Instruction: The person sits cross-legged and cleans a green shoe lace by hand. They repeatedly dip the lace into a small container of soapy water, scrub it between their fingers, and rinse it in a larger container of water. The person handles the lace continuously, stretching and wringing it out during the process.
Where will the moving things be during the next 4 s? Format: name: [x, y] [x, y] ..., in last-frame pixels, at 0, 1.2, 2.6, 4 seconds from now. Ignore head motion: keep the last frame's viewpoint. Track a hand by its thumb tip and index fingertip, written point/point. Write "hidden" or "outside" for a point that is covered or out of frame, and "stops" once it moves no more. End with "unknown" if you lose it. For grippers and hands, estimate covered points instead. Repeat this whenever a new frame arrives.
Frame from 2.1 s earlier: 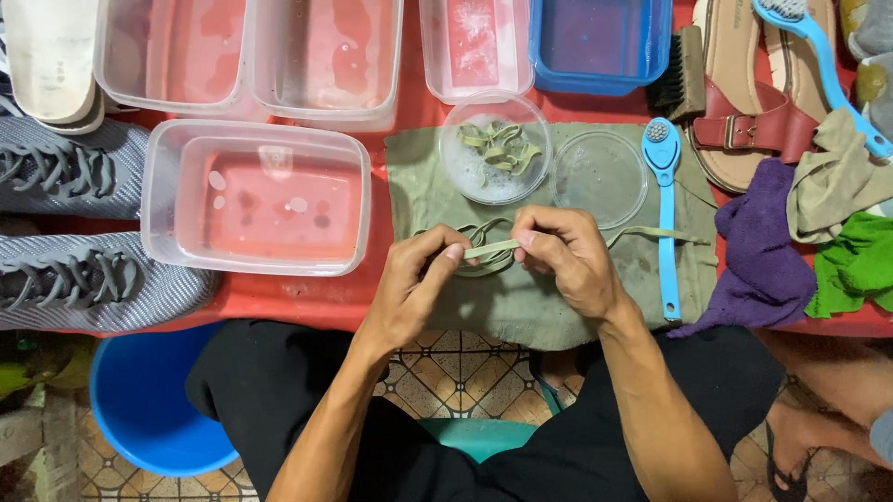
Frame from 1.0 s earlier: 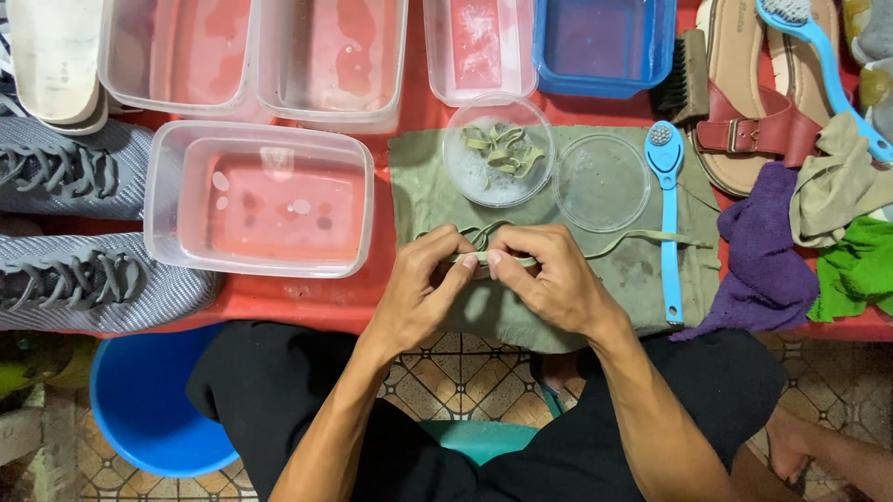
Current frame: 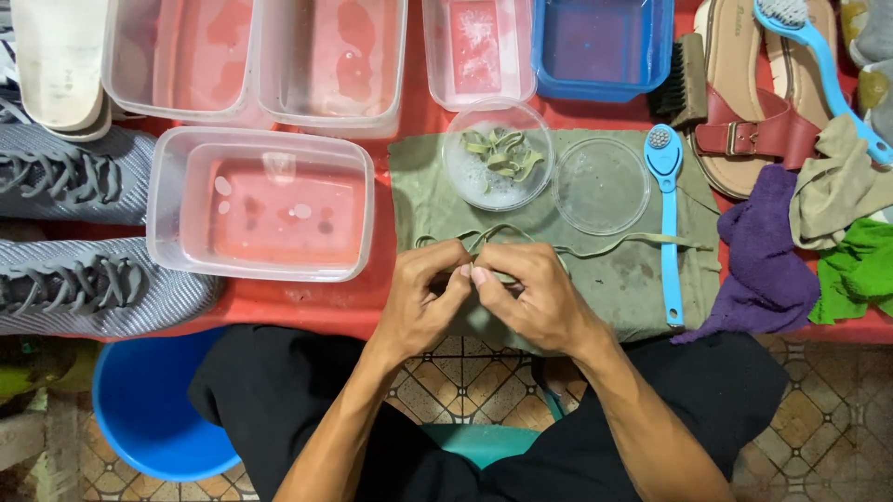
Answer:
green shoelace: [472, 257] [471, 257] [473, 261] [493, 257]
left hand: [471, 263]/[469, 286] [468, 265]/[460, 288] [463, 259]/[454, 284] [473, 262]/[463, 266]
right hand: [472, 269]/[492, 292] [478, 258]/[489, 291] [481, 257]/[491, 284] [525, 255]/[530, 271]

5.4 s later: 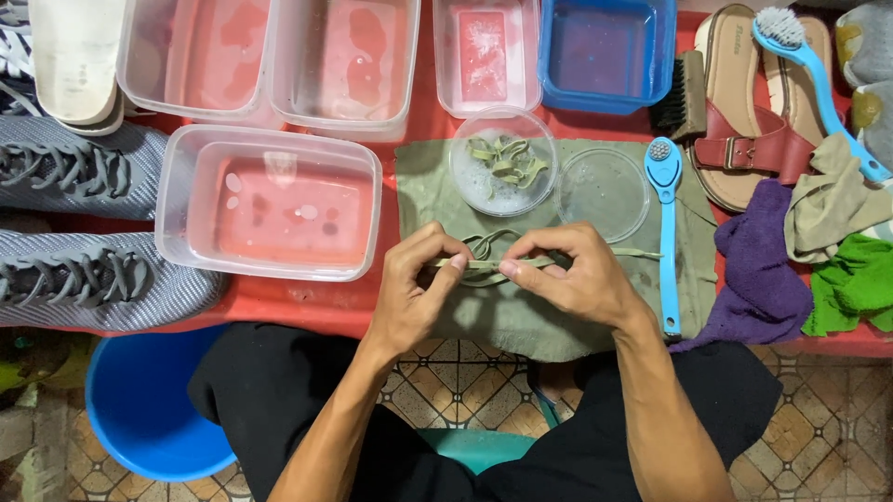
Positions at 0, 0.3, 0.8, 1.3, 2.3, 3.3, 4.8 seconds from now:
green shoelace: [484, 265] [497, 263] [492, 246] [495, 244] [489, 263] [489, 256] [455, 281]
left hand: [463, 256]/[470, 267] [482, 263]/[486, 253] [468, 256]/[472, 262] [460, 244]/[466, 236] [476, 254]/[486, 247] [472, 276]/[457, 240] [488, 296]/[476, 243]
right hand: [505, 271]/[505, 273] [513, 259]/[508, 271] [517, 230]/[515, 234] [517, 231]/[526, 235] [498, 253]/[494, 251] [569, 171]/[584, 174] [480, 264]/[480, 259]

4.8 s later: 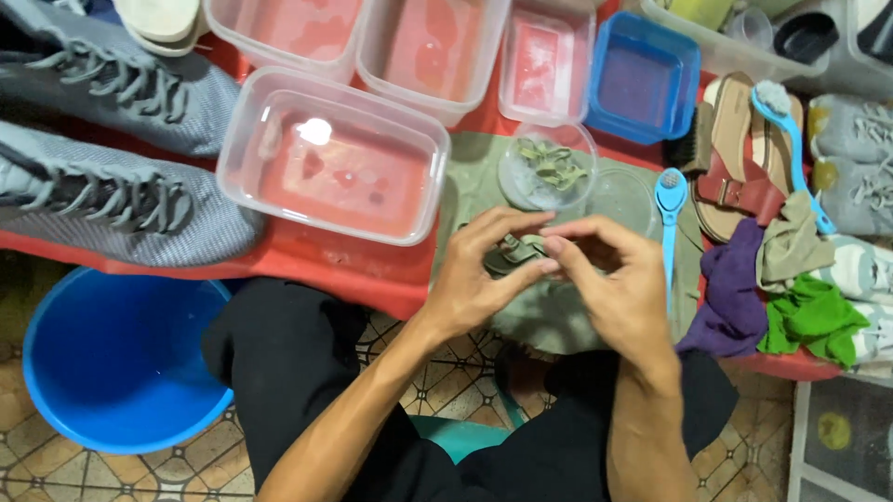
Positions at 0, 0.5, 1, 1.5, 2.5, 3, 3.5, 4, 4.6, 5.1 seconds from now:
green shoelace: [522, 250] [557, 256] [559, 241] [547, 227] [539, 234] [534, 233] [526, 233] [528, 234] [524, 230] [525, 227]
left hand: [557, 264]/[554, 215] [549, 259]/[547, 252] [554, 238]/[553, 250] [541, 240]/[536, 254] [533, 244]/[521, 261] [531, 242]/[519, 262] [521, 241]/[509, 262] [525, 244]/[511, 265] [518, 244]/[504, 264] [516, 243]/[506, 264]
right hand: [546, 237]/[544, 233] [568, 242]/[566, 242] [568, 236]/[565, 241] [559, 239]/[534, 247] [559, 236]/[540, 240] [550, 236]/[531, 242] [550, 236]/[524, 247] [544, 237]/[523, 249] stops

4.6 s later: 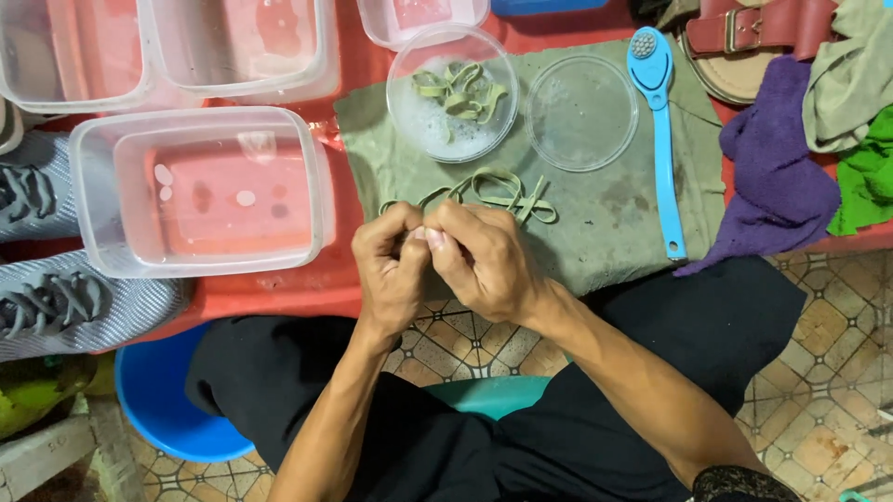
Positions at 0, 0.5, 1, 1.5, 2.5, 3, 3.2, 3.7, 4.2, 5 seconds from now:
green shoelace: [423, 212] [426, 207] [425, 207] [422, 205] [427, 204] [423, 219] [426, 220] [438, 202] [449, 206] [442, 205]
left hand: [426, 227]/[423, 252] [429, 224]/[428, 251] [425, 220]/[424, 250] [425, 220]/[421, 248] [424, 227]/[420, 253] [421, 228]/[419, 256] [422, 224]/[419, 250] [418, 208]/[417, 201] [414, 203]/[417, 235] [440, 214]/[448, 229]
right hand: [432, 227]/[431, 247] [432, 223]/[427, 244] [435, 212]/[427, 233] [433, 216]/[423, 240] [434, 224]/[418, 242] [438, 227]/[419, 246] [436, 209]/[428, 223] [461, 199]/[463, 193] [476, 183]/[460, 184] [453, 202]/[444, 209]

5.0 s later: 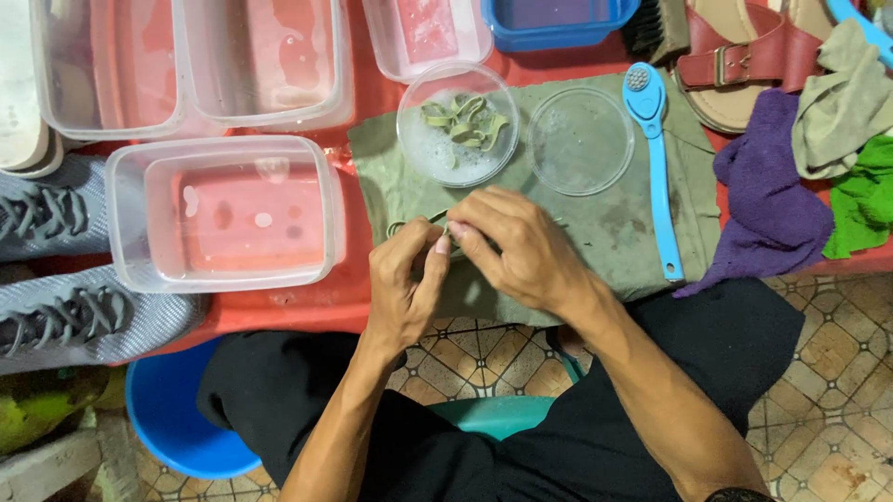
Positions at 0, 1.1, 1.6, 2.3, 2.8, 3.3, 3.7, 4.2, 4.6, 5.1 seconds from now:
left hand: [444, 235]/[451, 249] [430, 239]/[437, 255] [427, 241]/[436, 259] [428, 239]/[431, 260] [429, 228]/[437, 227] [440, 232]/[447, 240] [444, 238]/[451, 242] [440, 248]/[454, 254] [430, 249]/[440, 260] [429, 252]/[444, 262]
right hand: [456, 224]/[448, 231] [442, 248]/[450, 262] [445, 250]/[434, 264] [441, 244]/[435, 264] [462, 218]/[466, 228] [460, 221]/[459, 215] [448, 231]/[447, 242] [440, 254]/[447, 272] [439, 256]/[438, 271] [435, 260]/[443, 282]

